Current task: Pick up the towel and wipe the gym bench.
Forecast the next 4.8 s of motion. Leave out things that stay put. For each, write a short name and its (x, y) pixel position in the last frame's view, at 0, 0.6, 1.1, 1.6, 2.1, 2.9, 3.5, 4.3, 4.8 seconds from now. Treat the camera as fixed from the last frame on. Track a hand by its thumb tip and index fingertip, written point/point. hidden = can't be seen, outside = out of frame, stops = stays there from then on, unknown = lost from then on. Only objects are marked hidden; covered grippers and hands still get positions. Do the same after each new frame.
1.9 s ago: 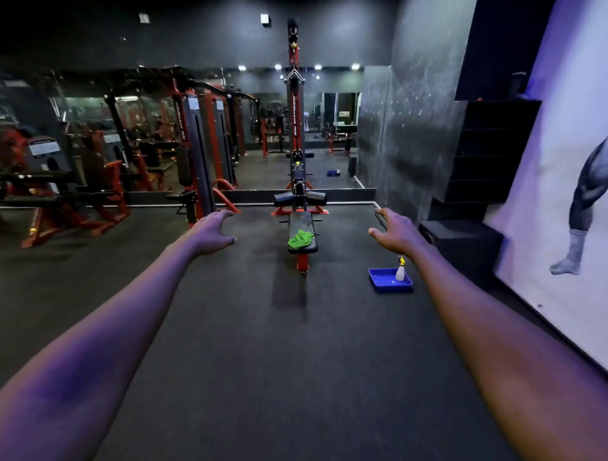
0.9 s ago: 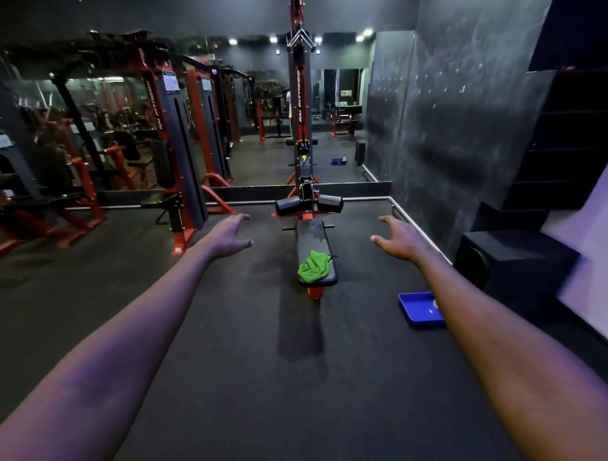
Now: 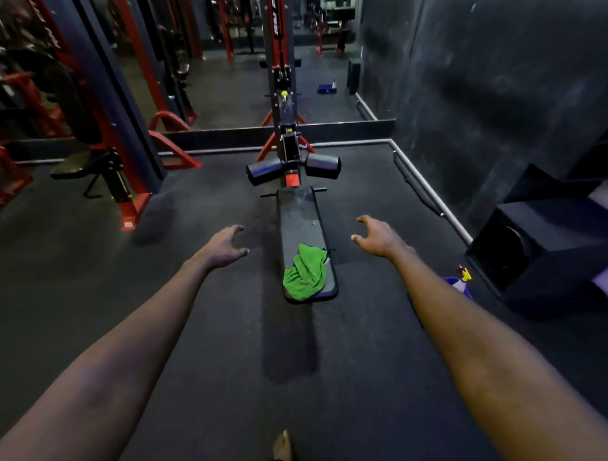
green towel: (306, 273) (306, 273) (306, 273) (304, 266) (308, 223) (305, 218) (294, 217) (279, 186) (279, 200)
left hand: (249, 251)/(241, 230) (267, 234)/(262, 224) (283, 242)/(278, 237) (280, 251)/(276, 249) (279, 241)/(281, 243) (282, 207)/(284, 204) (266, 208)/(270, 201) (274, 173)/(274, 171) (268, 197)/(272, 196)
right hand: (352, 236)/(361, 220) (331, 236)/(336, 234) (322, 254)/(328, 258) (309, 257)/(309, 259) (310, 207)/(306, 208) (330, 203)/(325, 203) (322, 206)/(322, 201) (284, 171)/(275, 165) (280, 172)/(281, 174)

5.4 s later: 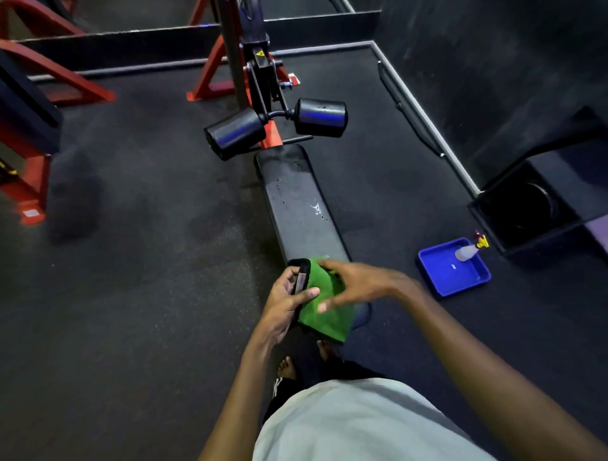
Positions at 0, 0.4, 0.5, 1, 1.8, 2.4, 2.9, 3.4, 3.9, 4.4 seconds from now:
green towel: (325, 299) (335, 317) (347, 311) (348, 258) (338, 291) (339, 306) (331, 305) (321, 313) (339, 313) (348, 291)
left hand: (319, 293)/(310, 275) (286, 301)/(284, 297) (282, 314)/(283, 310) (317, 330)/(312, 328) (313, 333)/(301, 328) (306, 332)/(302, 327) (307, 337)/(303, 331) (300, 347)/(299, 341) (299, 331)/(297, 325) (309, 314)/(296, 314)
right hand: (321, 306)/(316, 272) (330, 315)/(326, 303) (346, 309)/(340, 296) (355, 278)/(338, 259) (320, 297)/(321, 282) (326, 315)/(322, 298) (325, 316)/(318, 297) (310, 321)/(302, 311) (335, 323)/(324, 313) (342, 291)/(341, 278)

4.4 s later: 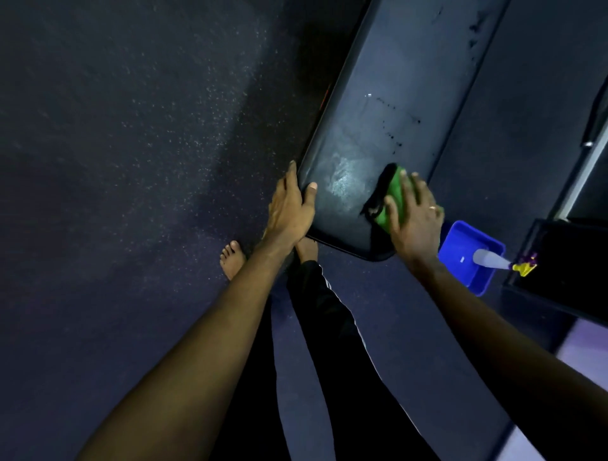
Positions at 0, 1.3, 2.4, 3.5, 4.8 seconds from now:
green towel: (397, 203) (417, 179) (379, 134) (375, 150) (433, 137)
left hand: (313, 183)/(291, 162) (319, 159)/(297, 162) (312, 166)/(295, 158) (308, 171)/(295, 160) (349, 114)/(320, 98)
right hand: (392, 196)/(406, 174) (401, 194)/(423, 156) (362, 144)/(374, 101) (356, 177)/(357, 130) (419, 146)/(438, 103)

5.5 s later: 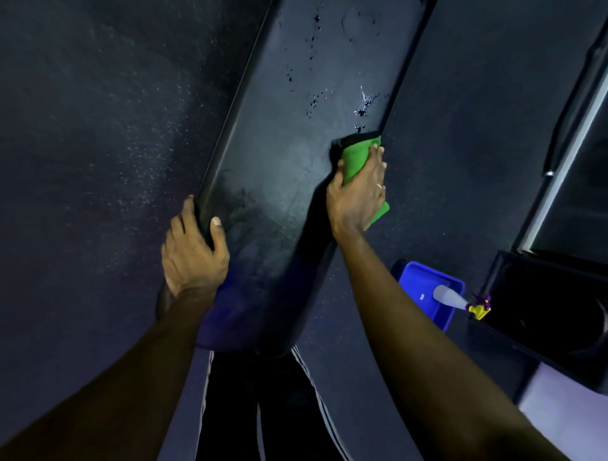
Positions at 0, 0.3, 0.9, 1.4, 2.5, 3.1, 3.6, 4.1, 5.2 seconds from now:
green towel: (362, 175) (363, 169) (346, 132) (258, 168) (334, 143) (334, 190) (361, 187) (363, 186) (311, 102)
left hand: (214, 219)/(186, 201) (214, 220)/(188, 202) (215, 221)/(188, 201) (215, 222)/(188, 206) (214, 222)/(187, 205) (214, 218)/(188, 199) (250, 154)/(213, 138) stops
right hand: (340, 169)/(372, 149) (346, 167)/(374, 143) (306, 138)/(335, 103) (233, 189)/(232, 145) (311, 159)/(333, 122) (308, 207)/(323, 166) (346, 179)/(377, 167) (342, 188)/(370, 169) (276, 109)/(289, 60)

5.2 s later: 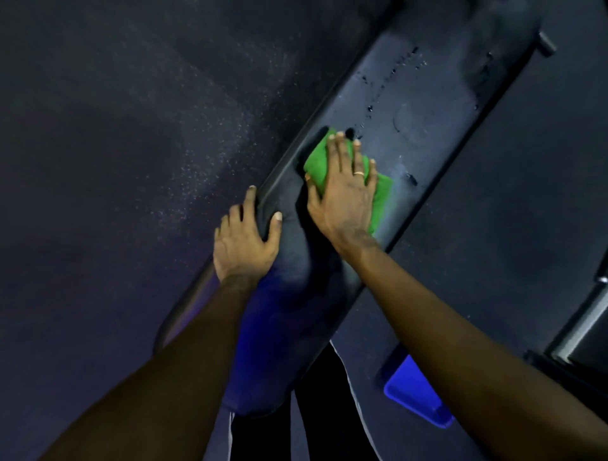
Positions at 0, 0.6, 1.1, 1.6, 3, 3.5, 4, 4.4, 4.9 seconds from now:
green towel: (346, 181) (332, 129) (325, 129) (347, 167) (423, 200) (444, 165) (414, 131) (399, 125) (409, 100)
left hand: (276, 215)/(250, 190) (274, 213)/(248, 194) (273, 214)/(248, 196) (274, 214)/(247, 196) (328, 144)/(295, 134) (326, 143)/(293, 135) (323, 143)/(291, 135) (321, 148)/(291, 131) (318, 151)/(289, 131)
right hand: (311, 181)/(334, 141) (288, 133)/(307, 109) (281, 136)/(305, 112) (317, 172)/(341, 134) (399, 205)/(426, 168) (420, 162)/(451, 132) (385, 137)/(407, 93) (386, 94)/(386, 85) (383, 115)/(395, 75)

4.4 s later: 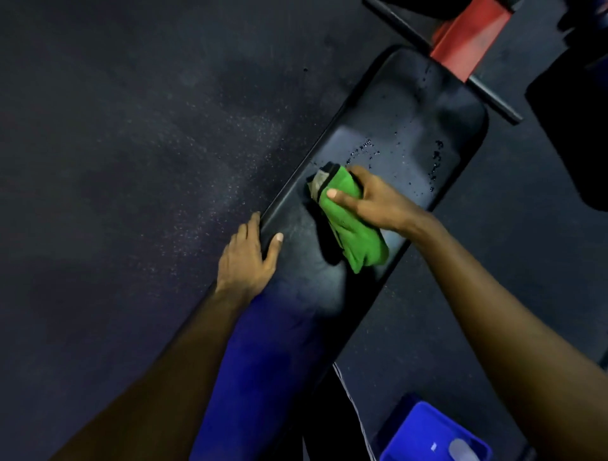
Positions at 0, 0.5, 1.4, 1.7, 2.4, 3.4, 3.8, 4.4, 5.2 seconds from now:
green towel: (350, 217) (362, 189) (331, 161) (314, 190) (395, 162) (397, 231) (437, 187) (451, 183) (414, 150)
left hand: (280, 234)/(256, 214) (278, 236)/(254, 214) (276, 237)/(255, 218) (275, 237)/(256, 219) (277, 237)/(255, 211) (317, 182)/(291, 163) (318, 185)/(306, 156) (335, 165)/(309, 142) (331, 164)/(307, 139)
right hand: (333, 192)/(337, 179) (339, 202)/(349, 167) (310, 169)/(323, 139) (300, 204)/(299, 172) (376, 163)/(393, 132) (377, 245)/(386, 209) (413, 187)/(439, 164) (441, 176)/(466, 166) (395, 162)/(401, 124)

